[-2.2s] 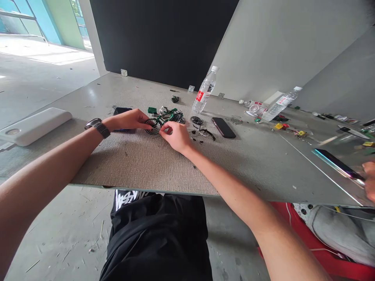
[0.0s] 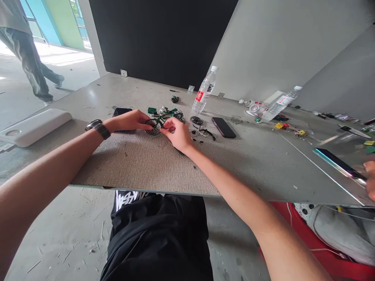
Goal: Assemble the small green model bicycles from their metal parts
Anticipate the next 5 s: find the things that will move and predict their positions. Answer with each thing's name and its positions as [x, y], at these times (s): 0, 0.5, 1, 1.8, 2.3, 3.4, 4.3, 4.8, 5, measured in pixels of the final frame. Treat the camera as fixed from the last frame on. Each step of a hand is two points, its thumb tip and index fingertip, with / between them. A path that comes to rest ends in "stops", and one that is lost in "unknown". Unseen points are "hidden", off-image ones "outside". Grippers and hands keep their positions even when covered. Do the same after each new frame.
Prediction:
right hand: [159, 129]/[164, 127] [159, 130]/[164, 128] [161, 131]/[167, 128] [160, 131]/[165, 128] [161, 131]/[165, 128] [160, 131]/[165, 128] [154, 132]/[153, 136] [153, 130]/[150, 130] [153, 131]/[150, 134]

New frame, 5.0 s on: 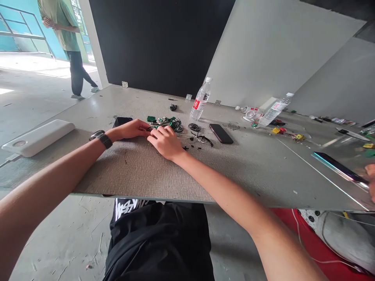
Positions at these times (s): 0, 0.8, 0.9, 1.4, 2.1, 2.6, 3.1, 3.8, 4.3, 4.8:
right hand: [152, 138]/[149, 141] [154, 136]/[147, 138] [177, 119]/[171, 117] [190, 135]/[188, 135] [162, 151]/[163, 153] [158, 137]/[155, 140] [159, 137]/[156, 142] [146, 150]/[144, 143] [142, 147]/[154, 132] [143, 145]/[154, 134]

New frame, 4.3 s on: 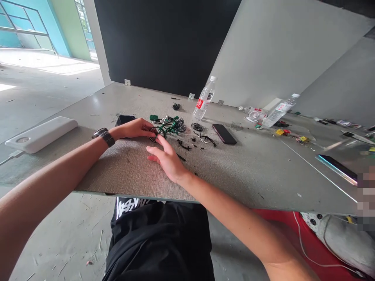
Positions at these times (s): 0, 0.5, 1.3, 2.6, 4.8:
right hand: [146, 146]/[157, 131] [146, 144]/[157, 133] [148, 143]/[157, 131] [161, 142]/[167, 138] [164, 138]/[167, 136]

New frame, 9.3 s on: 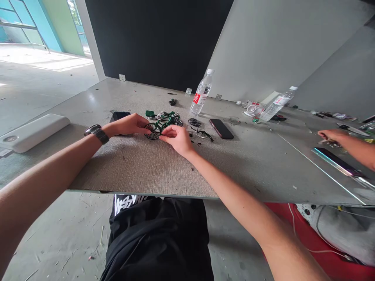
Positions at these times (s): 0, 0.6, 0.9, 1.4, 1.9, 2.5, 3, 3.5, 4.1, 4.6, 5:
right hand: [156, 137]/[163, 135] [157, 136]/[163, 134] [158, 136]/[165, 132] [158, 136]/[165, 132] [158, 137]/[165, 132] [155, 138]/[157, 138] [155, 141]/[157, 142] [159, 139]/[158, 142] [150, 141]/[153, 146] [150, 142]/[150, 145] [145, 143]/[147, 147]

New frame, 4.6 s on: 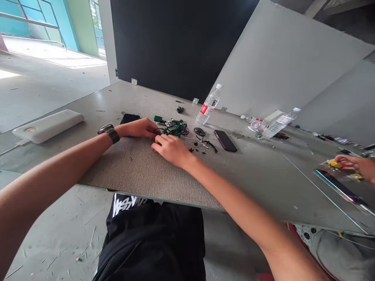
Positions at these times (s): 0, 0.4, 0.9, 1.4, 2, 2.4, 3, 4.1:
right hand: [156, 147]/[156, 149] [152, 147]/[153, 151] [149, 149]/[150, 151] [154, 137]/[152, 140] [151, 146]/[147, 147] [151, 153]/[150, 153] [154, 152]/[152, 154] [164, 141]/[165, 141]

